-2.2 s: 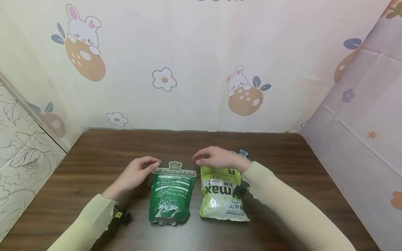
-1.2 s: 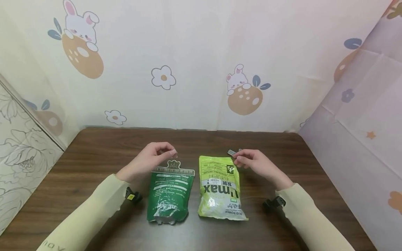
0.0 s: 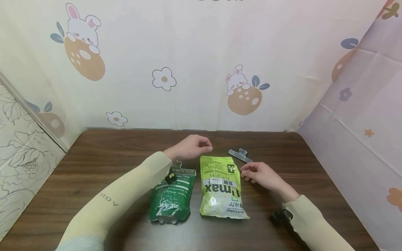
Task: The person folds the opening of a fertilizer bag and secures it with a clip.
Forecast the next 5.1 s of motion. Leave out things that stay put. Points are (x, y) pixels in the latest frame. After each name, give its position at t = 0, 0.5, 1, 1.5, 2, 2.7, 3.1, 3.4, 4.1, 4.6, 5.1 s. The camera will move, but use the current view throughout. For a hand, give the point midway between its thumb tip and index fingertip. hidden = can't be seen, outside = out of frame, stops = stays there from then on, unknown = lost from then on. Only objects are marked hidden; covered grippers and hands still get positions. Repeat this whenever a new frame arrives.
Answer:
left hand: (218, 151) (227, 158) (228, 159) (228, 158) (228, 156) (230, 147) (230, 149) (232, 153) (232, 156) stops
right hand: (248, 173) (245, 176) (244, 178) (243, 176) (244, 177) (247, 168) (246, 168) (247, 168) (240, 170) stops

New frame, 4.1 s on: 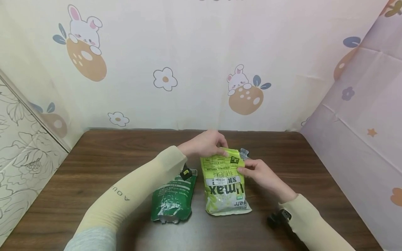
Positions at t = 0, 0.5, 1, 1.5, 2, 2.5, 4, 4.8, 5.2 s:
left hand: (234, 156) (232, 155) (233, 157) (233, 153) (232, 154) (231, 156) (230, 157) (236, 161) (235, 164)

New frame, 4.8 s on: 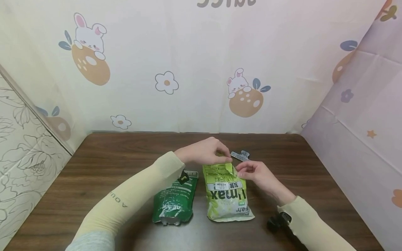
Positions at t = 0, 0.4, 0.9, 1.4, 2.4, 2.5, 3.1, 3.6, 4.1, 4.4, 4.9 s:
right hand: (244, 173) (244, 173) (242, 172) (241, 170) (246, 175) (247, 175) (247, 176) (250, 167) (256, 152) (255, 156) (255, 157)

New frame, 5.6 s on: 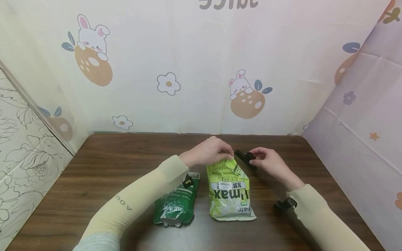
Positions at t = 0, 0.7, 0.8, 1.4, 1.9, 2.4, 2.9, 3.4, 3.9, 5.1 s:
black bag clip: (246, 158) (248, 163) (247, 164) (244, 167) (241, 168) (240, 168) (240, 168) (240, 169) (239, 168) (237, 174)
left hand: (240, 159) (239, 159) (239, 159) (239, 156) (239, 154) (239, 154) (238, 155) (234, 156) (231, 156) unknown
right hand: (257, 158) (259, 163) (259, 164) (255, 165) (252, 166) (250, 165) (245, 170) (247, 169) (248, 168) (249, 173)

